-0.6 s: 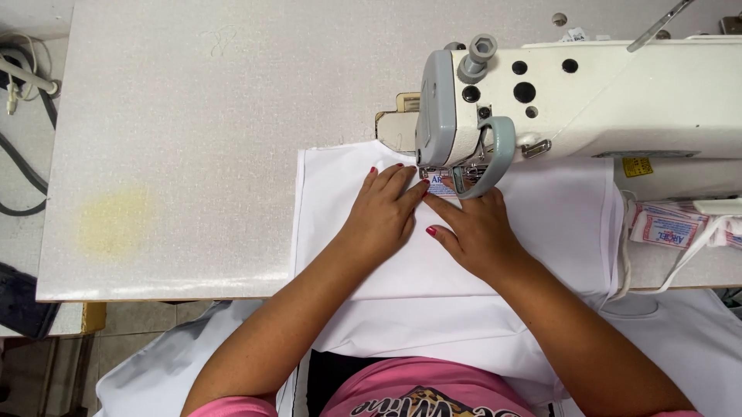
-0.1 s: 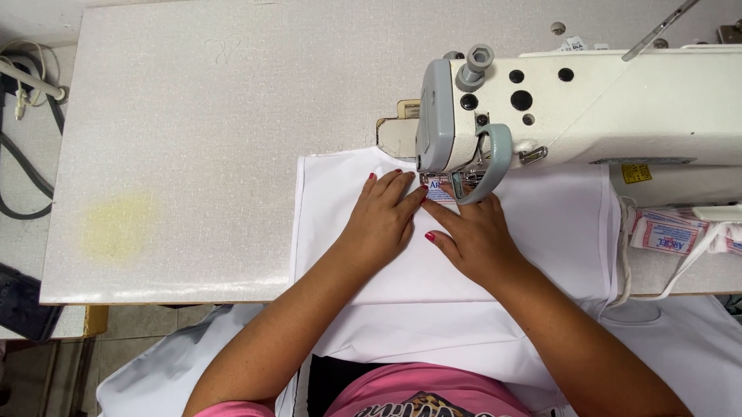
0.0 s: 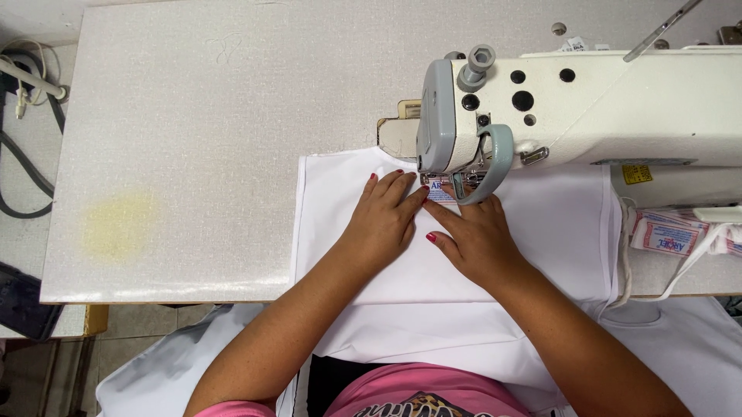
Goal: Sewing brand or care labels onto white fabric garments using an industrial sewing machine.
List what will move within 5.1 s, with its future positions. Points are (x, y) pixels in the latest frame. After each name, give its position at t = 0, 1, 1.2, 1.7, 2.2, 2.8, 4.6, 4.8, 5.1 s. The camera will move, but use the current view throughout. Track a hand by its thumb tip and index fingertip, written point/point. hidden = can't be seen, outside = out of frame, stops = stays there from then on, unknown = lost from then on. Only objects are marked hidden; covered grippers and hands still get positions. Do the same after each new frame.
left hand: (411, 211)/(425, 191) (410, 213)/(428, 202) (410, 214)/(427, 201) (407, 211)/(426, 197) (404, 194)/(428, 190) (403, 195)/(430, 193) (405, 225)/(430, 193) stops
right hand: (433, 230)/(420, 199) (714, 230)/outside (698, 228)/outside (700, 229)/outside (699, 231)/outside (721, 232)/(715, 211) unknown

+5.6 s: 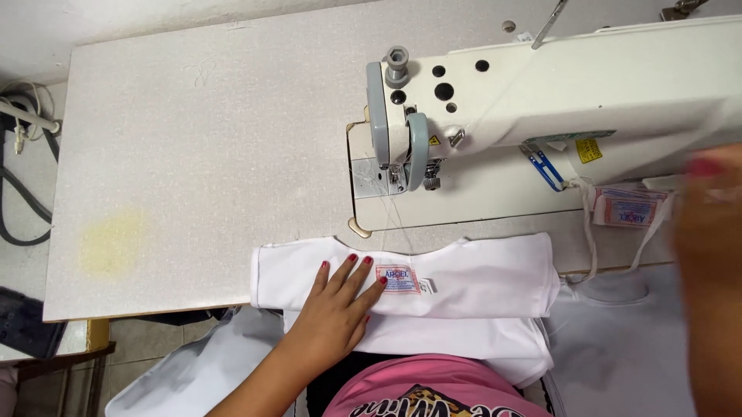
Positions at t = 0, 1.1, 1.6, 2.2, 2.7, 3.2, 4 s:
white fabric garment: (412, 301) (398, 298) (395, 299) (392, 299) (393, 301) (387, 307) (381, 310)
blue thread snips: (543, 167) (435, 252) (409, 277) (385, 263) (425, 242) (436, 257) (397, 246)
red and blue brand label: (397, 278) (386, 271) (386, 271) (379, 270) (385, 271) (385, 273) (380, 276)
left hand: (364, 314)/(383, 280) (397, 243)/(392, 240) (391, 229)/(386, 227) (388, 221)/(383, 224) (389, 224)/(382, 225) (388, 223)/(379, 226) (370, 208)/(369, 216)
right hand: (612, 178)/(612, 171) (433, 257)/(443, 256) (402, 278)/(417, 277) (387, 259)/(405, 269) (421, 245)/(436, 253) (442, 245)/(443, 253) (395, 236)/(410, 254)

